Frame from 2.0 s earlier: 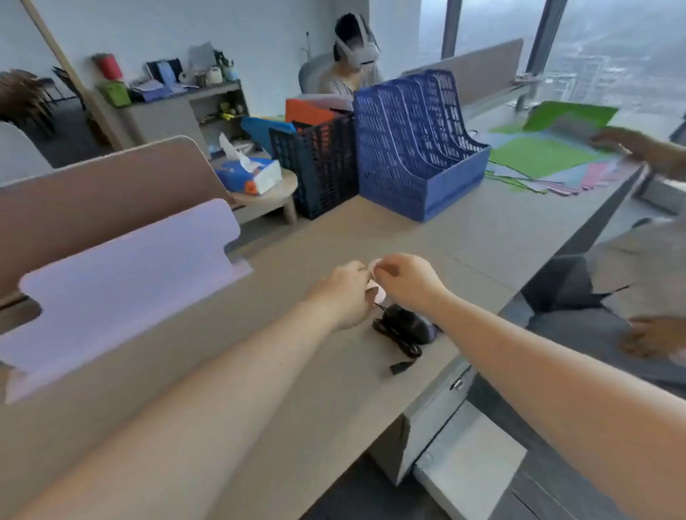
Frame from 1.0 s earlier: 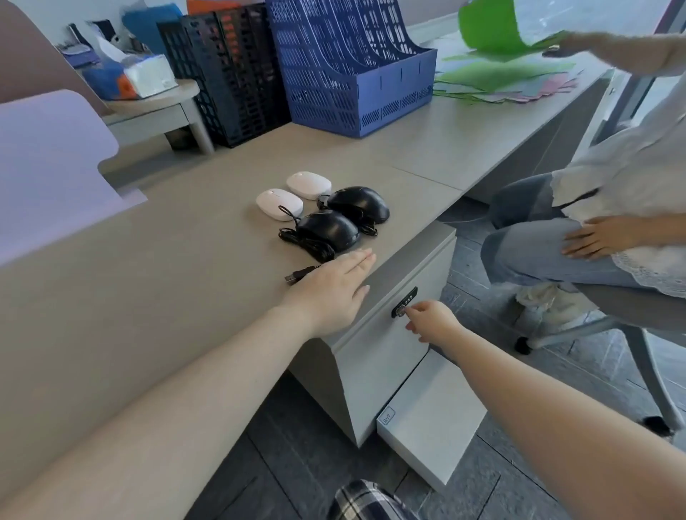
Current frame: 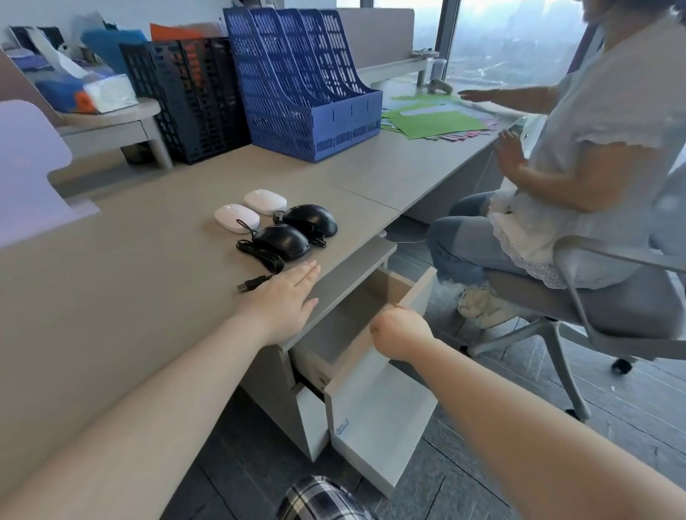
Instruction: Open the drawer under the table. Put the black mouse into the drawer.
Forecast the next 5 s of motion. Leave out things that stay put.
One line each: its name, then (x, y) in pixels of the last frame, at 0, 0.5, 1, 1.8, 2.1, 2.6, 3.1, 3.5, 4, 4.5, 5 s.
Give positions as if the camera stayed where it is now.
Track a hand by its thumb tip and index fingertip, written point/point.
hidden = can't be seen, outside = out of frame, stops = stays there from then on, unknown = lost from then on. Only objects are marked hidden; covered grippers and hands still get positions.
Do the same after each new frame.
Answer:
wooden drawer with lock: (364, 338) (398, 376) (403, 372) stops
black wired mouse: (282, 241) (282, 241) (285, 243) (295, 244) (315, 253) (362, 279) (383, 328) (376, 366) (364, 354) (360, 343) (361, 345)
black wired mouse: (310, 221) (310, 221) (310, 221) (308, 221) (328, 229) (378, 245) (400, 297) (374, 314) stops
left hand: (317, 294)/(317, 259) (313, 304)/(309, 268) (300, 262)/(279, 240) (315, 256)/(291, 231) (334, 261)/(312, 248) (383, 291)/(356, 259) (395, 337)/(374, 321) (381, 345)/(360, 337) (381, 359)/(361, 350) (374, 344)/(360, 333) (359, 331)/(343, 327)
right hand: (386, 331)/(377, 334) (455, 357)/(458, 370) (388, 288)/(379, 289) (310, 237)/(306, 208) (326, 243)/(327, 217) (378, 260)/(377, 234) (402, 302)/(400, 282) (376, 320)/(374, 301) (375, 332)/(372, 309) (373, 331)/(369, 307) (379, 308)/(379, 302)

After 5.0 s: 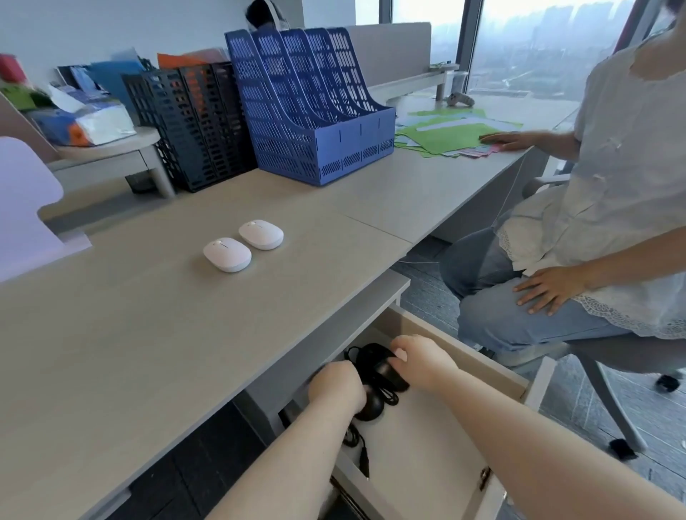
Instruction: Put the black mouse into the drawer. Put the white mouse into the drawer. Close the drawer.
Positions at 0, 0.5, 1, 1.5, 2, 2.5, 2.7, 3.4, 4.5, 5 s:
wooden drawer with lock: (423, 429) (423, 429) (423, 429) (423, 429) (423, 429) (423, 429) (423, 429) (423, 429) (414, 428) (381, 403)
black wired mouse: (368, 402) (351, 393) (351, 393) (351, 393) (351, 393) (351, 393) (351, 393) (351, 393) (351, 393) hidden
white wireless mouse: (227, 254) (227, 254) (231, 255) (236, 254) (318, 303) (412, 412) (413, 432) (416, 442) (391, 438) (391, 438)
white wireless mouse: (260, 234) (260, 234) (260, 234) (259, 235) (342, 277) (434, 376) (437, 395) (423, 415) stops
left hand: (365, 386)/(347, 378) (325, 281)/(312, 288) (258, 270)/(217, 247) (266, 258)/(218, 243) (354, 316)/(296, 284) (446, 433)/(385, 387) (448, 454)/(384, 398) (448, 474)/(385, 409) (320, 295)/(294, 264) (300, 290)/(275, 272)
right hand: (389, 357)/(390, 347) (361, 289)/(366, 298) (268, 253)/(277, 227) (252, 240)/(269, 237) (341, 296)/(364, 281) (435, 396)/(446, 375) (448, 419)/(456, 398) (421, 433)/(438, 407) (497, 391)/(513, 381) (414, 366)/(416, 342)

